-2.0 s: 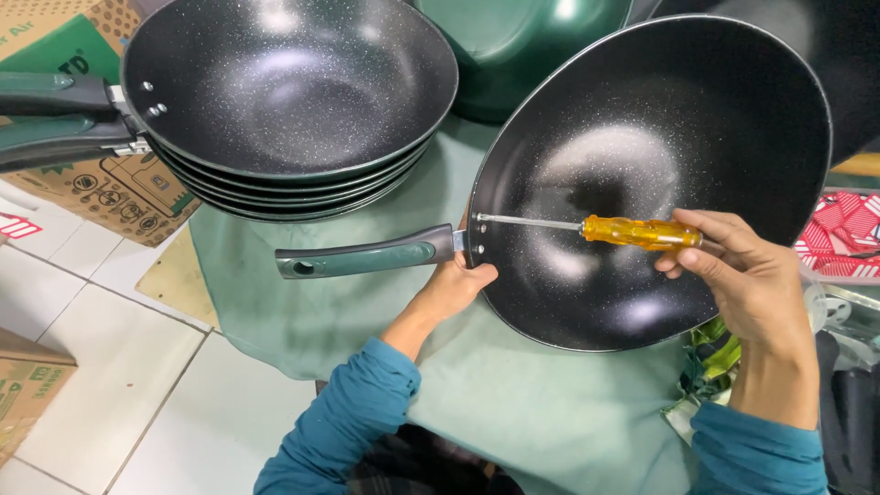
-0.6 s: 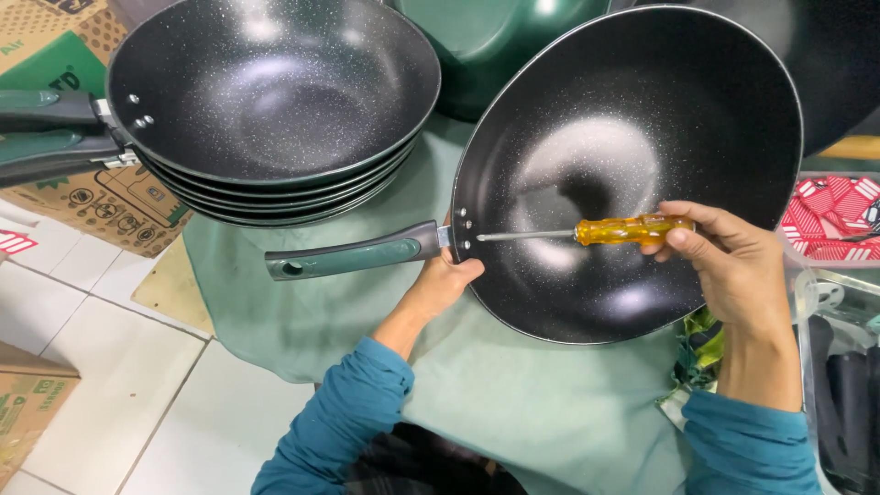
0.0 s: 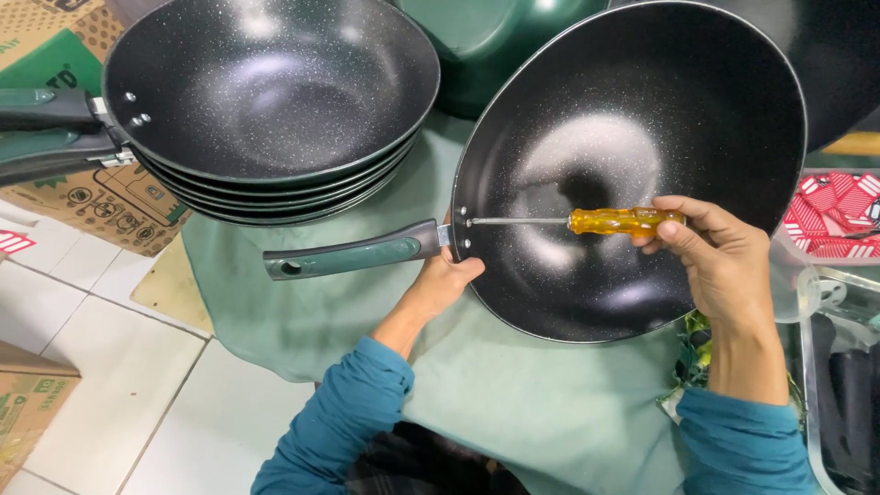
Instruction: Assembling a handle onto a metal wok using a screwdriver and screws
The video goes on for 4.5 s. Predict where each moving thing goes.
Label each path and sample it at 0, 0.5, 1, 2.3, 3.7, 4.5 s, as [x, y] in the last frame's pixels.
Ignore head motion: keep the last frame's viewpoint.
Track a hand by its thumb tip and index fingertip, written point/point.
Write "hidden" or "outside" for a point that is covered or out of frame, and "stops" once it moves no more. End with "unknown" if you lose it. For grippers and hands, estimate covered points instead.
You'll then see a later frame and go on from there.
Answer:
right hand: [659, 228]/[657, 202] [661, 226]/[659, 201] [665, 238]/[659, 200] [668, 239]/[657, 209] [669, 235]/[664, 209] [677, 239]/[672, 208]

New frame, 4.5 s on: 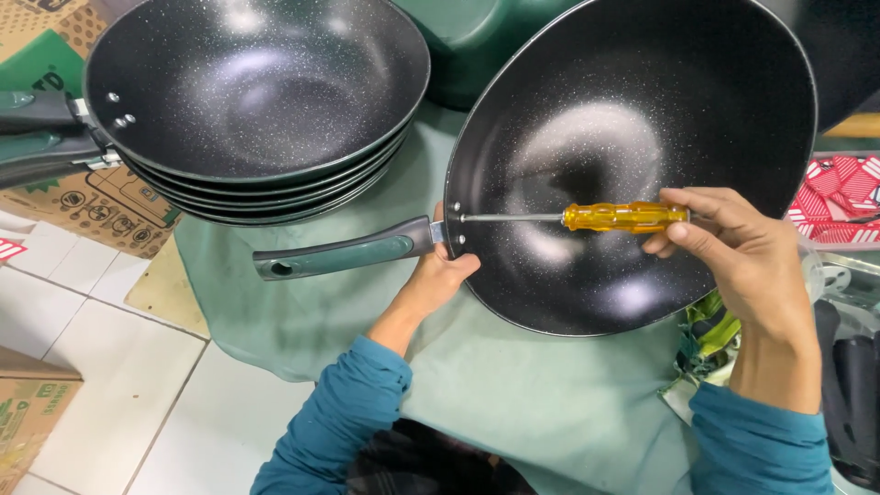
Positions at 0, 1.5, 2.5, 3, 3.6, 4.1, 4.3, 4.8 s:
left hand: [470, 258]/[472, 213] [469, 257]/[470, 213] [469, 258]/[470, 215] [468, 257]/[470, 212] [469, 257]/[471, 216] [464, 253]/[455, 237] [466, 250]/[465, 198] [467, 251]/[463, 202]
right hand: [673, 230]/[667, 198] [666, 235]/[661, 206] [667, 227]/[659, 210] [666, 224]/[659, 207] [668, 231]/[661, 205] [663, 221]/[650, 207] [657, 242]/[653, 204] [663, 239]/[661, 206]

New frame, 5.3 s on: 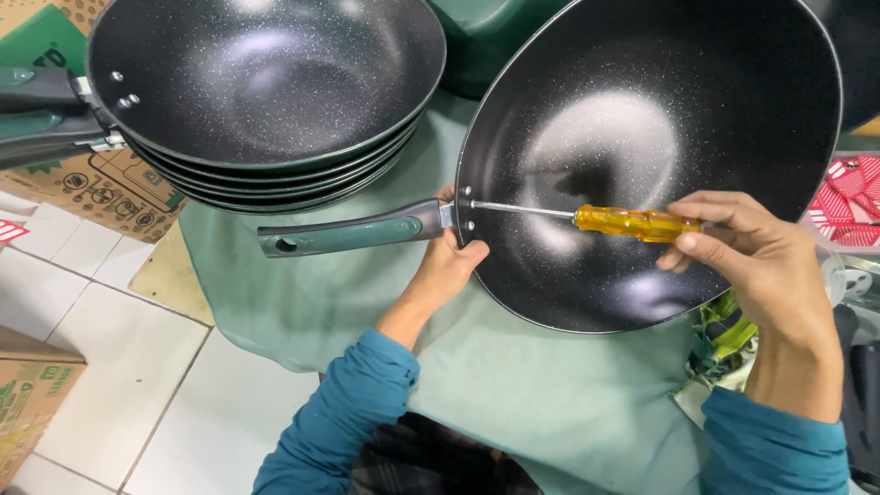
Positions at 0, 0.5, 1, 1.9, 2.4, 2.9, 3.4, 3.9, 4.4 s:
left hand: [479, 242]/[475, 199] [479, 243]/[475, 195] [478, 243]/[471, 188] [479, 243]/[463, 176] stops
right hand: [686, 237]/[681, 209] [683, 228]/[681, 201] [683, 221]/[679, 202] [680, 233]/[682, 193] [683, 224]/[683, 193] [684, 209]/[679, 195] [681, 222]/[681, 192] [681, 232]/[686, 191] [683, 231]/[686, 191]

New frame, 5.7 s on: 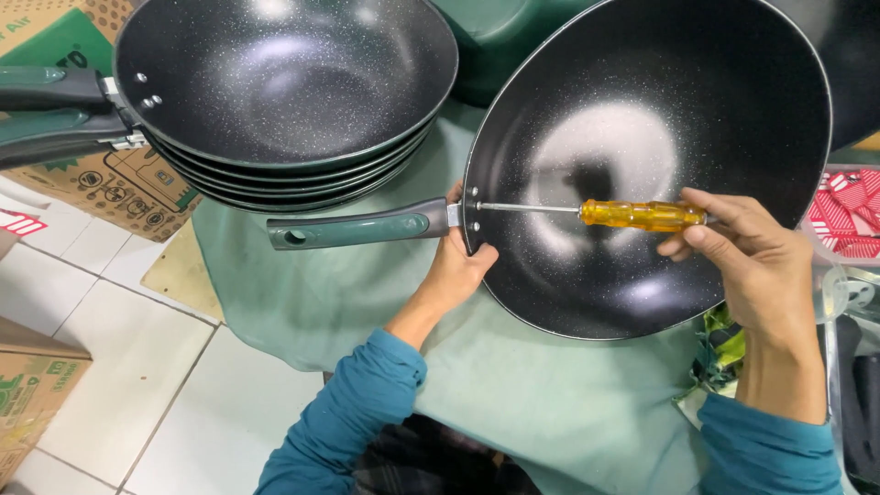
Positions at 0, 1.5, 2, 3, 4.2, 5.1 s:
right hand: [688, 232]/[689, 194] [686, 238]/[685, 198] [683, 227]/[676, 196] [693, 224]/[682, 196] [686, 223]/[679, 197] [697, 211]/[687, 191]

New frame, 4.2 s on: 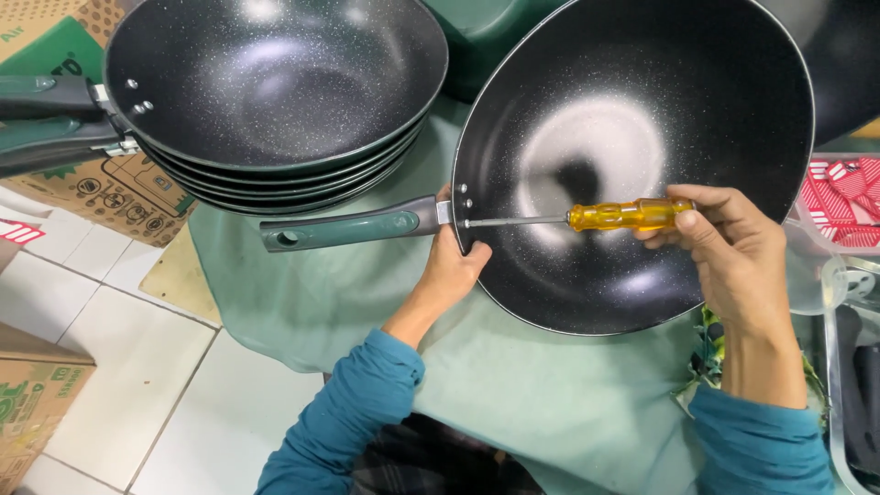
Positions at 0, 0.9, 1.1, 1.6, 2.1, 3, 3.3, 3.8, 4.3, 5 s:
left hand: [479, 243]/[459, 179] [485, 245]/[461, 180] [484, 245]/[459, 179] [485, 246]/[456, 181] [485, 247]/[464, 180] [480, 243]/[455, 177] [479, 243]/[457, 177] [480, 244]/[455, 178] [476, 242]/[467, 192] [474, 243]/[474, 228]

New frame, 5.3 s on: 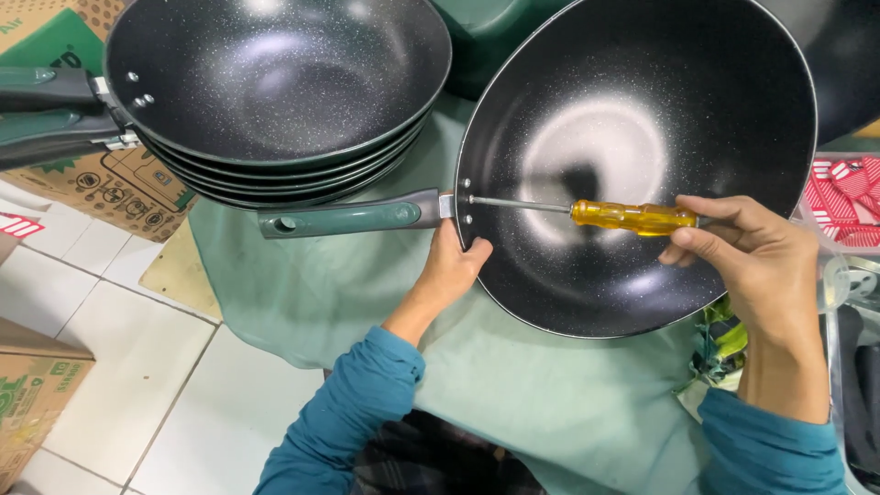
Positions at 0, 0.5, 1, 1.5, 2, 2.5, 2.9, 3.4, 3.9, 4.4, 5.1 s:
black wok with green handle: [634, 164] [633, 164] [635, 165] [632, 166] [625, 165] [627, 162] [629, 162] [612, 166] [609, 237] [598, 238] [588, 241]
yellow-handled screwdriver: [602, 214] [603, 211] [602, 214] [602, 211] [598, 209] [598, 210] [597, 215] [581, 230] [575, 241] [563, 232] [557, 221]
left hand: [480, 240]/[477, 233] [481, 241]/[479, 230] [481, 241]/[482, 223] [479, 241]/[479, 200] [478, 240]/[478, 204] [479, 239]/[478, 197] [480, 241]/[478, 235] [479, 241]/[473, 239] [467, 274]/[468, 260] [441, 265]/[462, 241] [443, 248]/[445, 247]
right hand: [676, 238]/[681, 201] [680, 228]/[678, 196] [679, 222]/[678, 203] [675, 228]/[685, 194] [670, 231]/[676, 191] [680, 203]/[667, 198] [668, 230]/[663, 197] [640, 237]/[626, 230] [635, 243]/[623, 233] [631, 235]/[614, 215] [623, 212]/[610, 197]

